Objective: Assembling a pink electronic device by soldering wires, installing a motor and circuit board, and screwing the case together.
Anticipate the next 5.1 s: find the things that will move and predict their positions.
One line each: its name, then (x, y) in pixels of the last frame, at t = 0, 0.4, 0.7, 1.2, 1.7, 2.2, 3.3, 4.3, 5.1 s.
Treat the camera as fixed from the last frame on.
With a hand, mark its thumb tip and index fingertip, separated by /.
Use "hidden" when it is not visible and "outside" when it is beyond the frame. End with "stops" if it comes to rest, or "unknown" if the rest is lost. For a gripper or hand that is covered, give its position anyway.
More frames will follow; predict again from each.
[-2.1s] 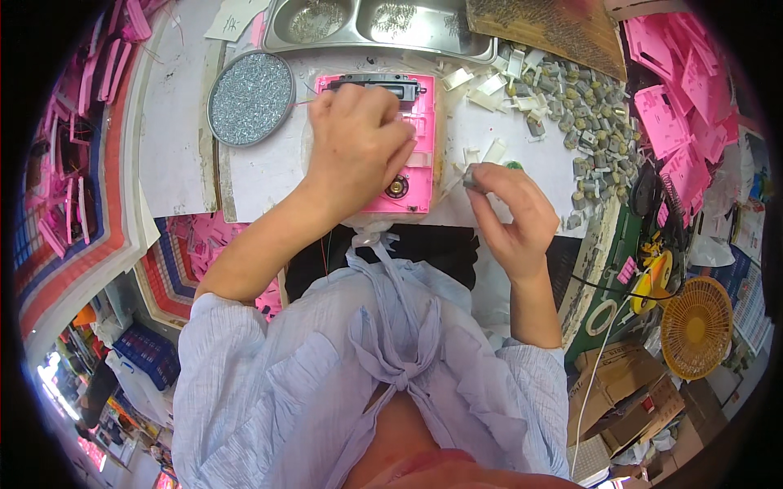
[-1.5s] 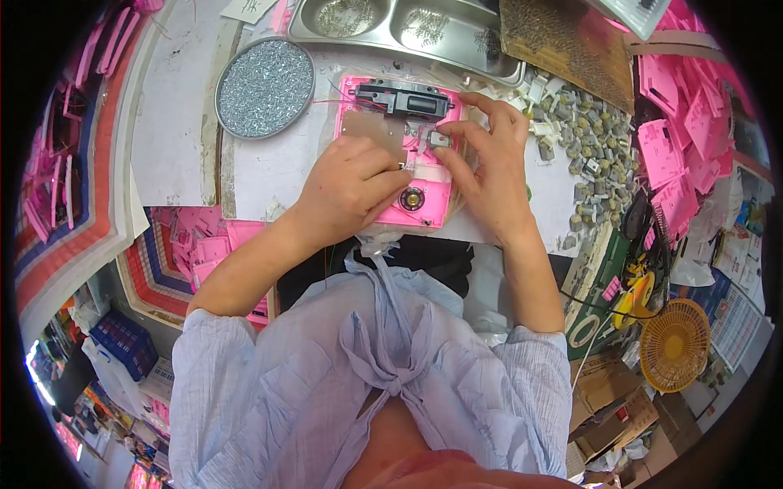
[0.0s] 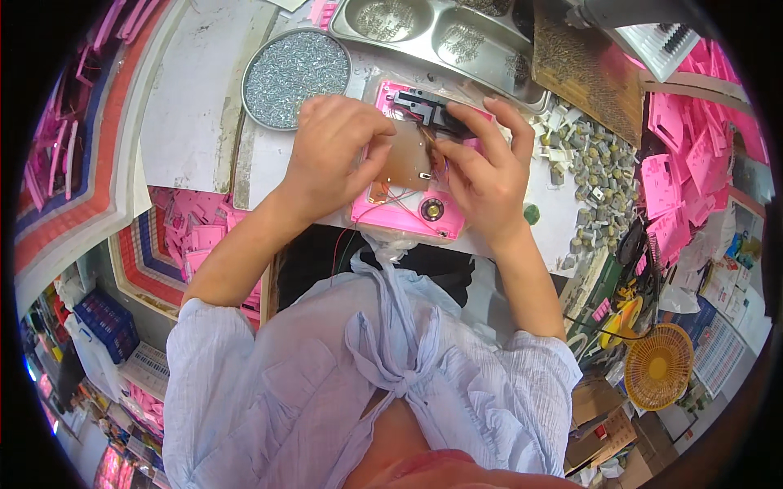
small grey metal motor: hidden hidden hidden hidden hidden hidden hidden (454, 149) (468, 158)
left hand: (382, 149)/(388, 130) (403, 143)/(410, 131) (406, 133)/(415, 122) (378, 125)/(375, 118) (383, 117)/(370, 121) (375, 112)/(362, 126) (389, 116)/(377, 145) (442, 147)/(456, 132) (451, 152)/(458, 147)
right hand: (447, 153)/(447, 145) (445, 152)/(450, 142) (443, 146)/(444, 137) (426, 144)/(427, 133) (411, 131)/(415, 119) (419, 135)/(419, 123) (413, 143)/(415, 126) (457, 155)/(466, 148) (479, 161)/(492, 154)

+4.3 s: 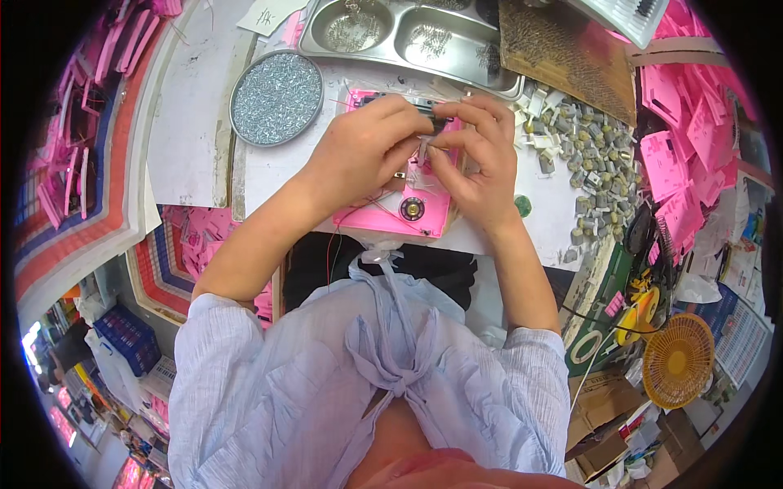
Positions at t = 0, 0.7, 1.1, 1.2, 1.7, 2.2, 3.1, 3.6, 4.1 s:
black soldering iron: hidden hidden (651, 266) (651, 266) (665, 294) (510, 233) (510, 229) (505, 227) (522, 230)
left hand: (415, 145)/(425, 128) (424, 149)/(430, 144) (423, 151)/(424, 145) (424, 156)/(424, 149) (420, 158)/(422, 149) stops
right hand: (432, 152)/(438, 144) (453, 155)/(463, 146) (654, 278)/(653, 272) (665, 283)/(660, 277) (654, 324)/(661, 314) (484, 232)/(505, 211) (485, 227)/(506, 209) (481, 223)/(501, 205) (496, 228)/(519, 209)

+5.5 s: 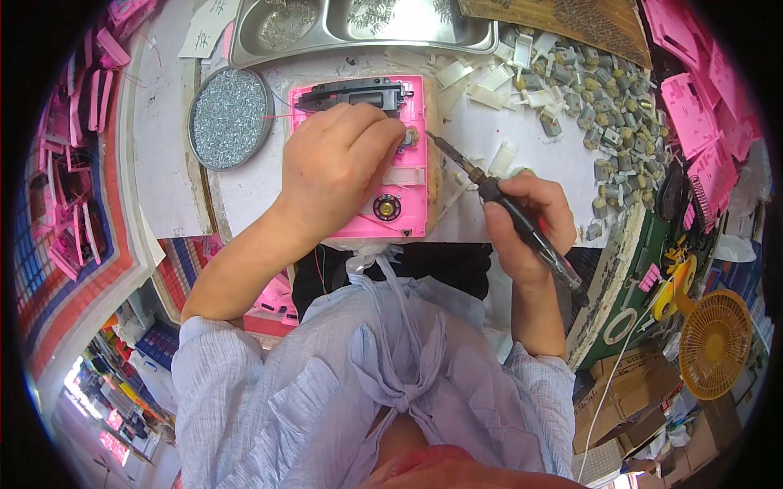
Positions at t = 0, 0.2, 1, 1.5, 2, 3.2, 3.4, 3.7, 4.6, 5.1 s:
black soldering iron: (509, 208) (502, 205) (486, 219) (492, 219) (489, 216) (486, 217) (496, 217) (493, 217) (501, 203) (455, 134)
thin red wire: (280, 116) (280, 116) (280, 116) (280, 116) (280, 116) (280, 116) (280, 116) (280, 116) (311, 124) (350, 127)
left hand: (388, 142)/(397, 128) (385, 144)/(394, 130) (385, 146)/(394, 131) (384, 146)/(396, 131) (385, 148)/(395, 131) (386, 146)/(395, 130) (387, 145)/(397, 130) (386, 145)/(395, 131) (300, 143)/(299, 117) (352, 129)/(350, 124)
right hand: (479, 206)/(502, 182) (472, 204)/(493, 180) (462, 206)/(476, 186) (468, 206)/(487, 194) (463, 205)/(480, 187) (460, 207)/(476, 190) (468, 205)/(487, 190) (465, 205)/(485, 189) (474, 197)/(499, 180) (411, 158)/(429, 96)

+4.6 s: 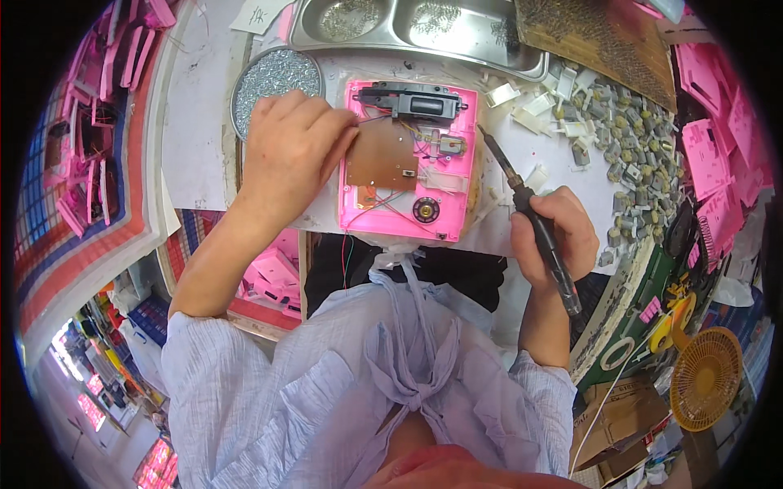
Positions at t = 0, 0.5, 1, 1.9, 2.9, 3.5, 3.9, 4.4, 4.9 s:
black soldering iron: (535, 220) (508, 151) (459, 129) (467, 155) (489, 203) (488, 205) (491, 208) (488, 201) (485, 198)
thin red wire: (365, 117) (406, 127) (408, 129) (421, 125) (412, 121) stops
left hand: (349, 133)/(354, 108) (406, 129)/(405, 124) (408, 134)/(402, 128) (409, 134)/(402, 126) (405, 131)/(393, 125) stops
right hand: (510, 211)/(537, 199) (462, 166)/(491, 112) (419, 136)/(429, 78) (437, 165)/(450, 122) (466, 196)/(477, 175) (466, 197)/(474, 180) (470, 198)/(478, 183) (465, 189)/(476, 170) (465, 187)/(473, 167)

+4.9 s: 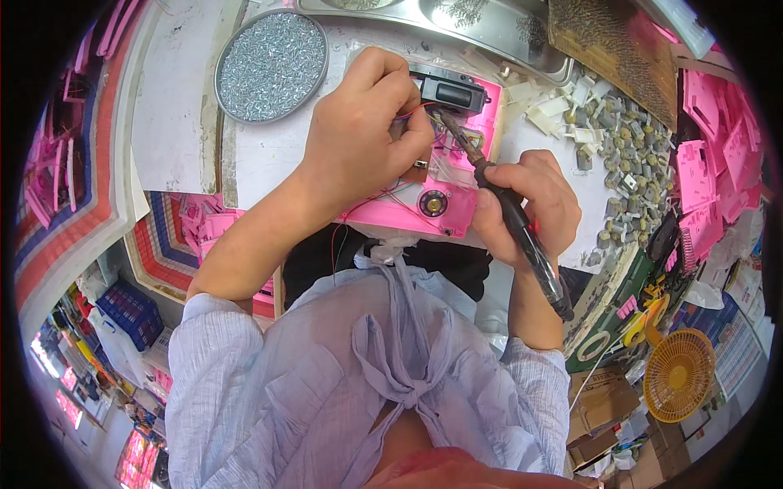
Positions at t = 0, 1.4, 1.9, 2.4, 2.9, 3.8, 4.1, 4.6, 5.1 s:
black soldering iron: (504, 199) (527, 218) (571, 235) (538, 272) (517, 255) (511, 253) (525, 259) (520, 258) (516, 255)
thin red wire: (422, 106) (423, 105) (390, 89) stops
left hand: (418, 113)/(408, 107) (416, 119)/(410, 102) (438, 170)/(446, 159) (420, 183)/(428, 175) stops
right hand: (481, 184)/(496, 167) (505, 206)/(527, 188) (550, 220)/(575, 210) (524, 261)/(538, 246) (496, 249)/(503, 234) (492, 248)/(500, 235) (505, 252)/(514, 238) (501, 255)/(509, 240) (496, 250)/(502, 235)

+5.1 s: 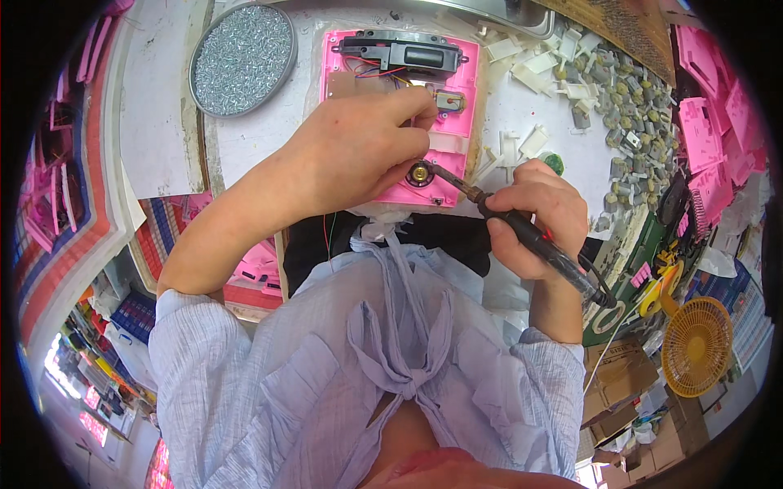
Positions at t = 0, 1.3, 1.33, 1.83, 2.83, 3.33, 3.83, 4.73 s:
black soldering iron: (514, 221) (656, 289) (660, 294) (696, 279) hidden hidden hidden hidden
left hand: (406, 159)/(408, 150) (384, 147)/(417, 137) (375, 147)/(406, 136) (360, 151)/(389, 135) (421, 118)/(436, 95) (428, 115)/(438, 95) (437, 93)/(442, 70) (384, 103)/(393, 66)
right hand: (492, 218)/(496, 200) (662, 291)/(669, 286) (668, 294)/(674, 290) (701, 242)/(693, 241) (456, 106)/(477, 111) (471, 107)/(488, 108) (462, 108)/(474, 99) (457, 114)/(465, 95)

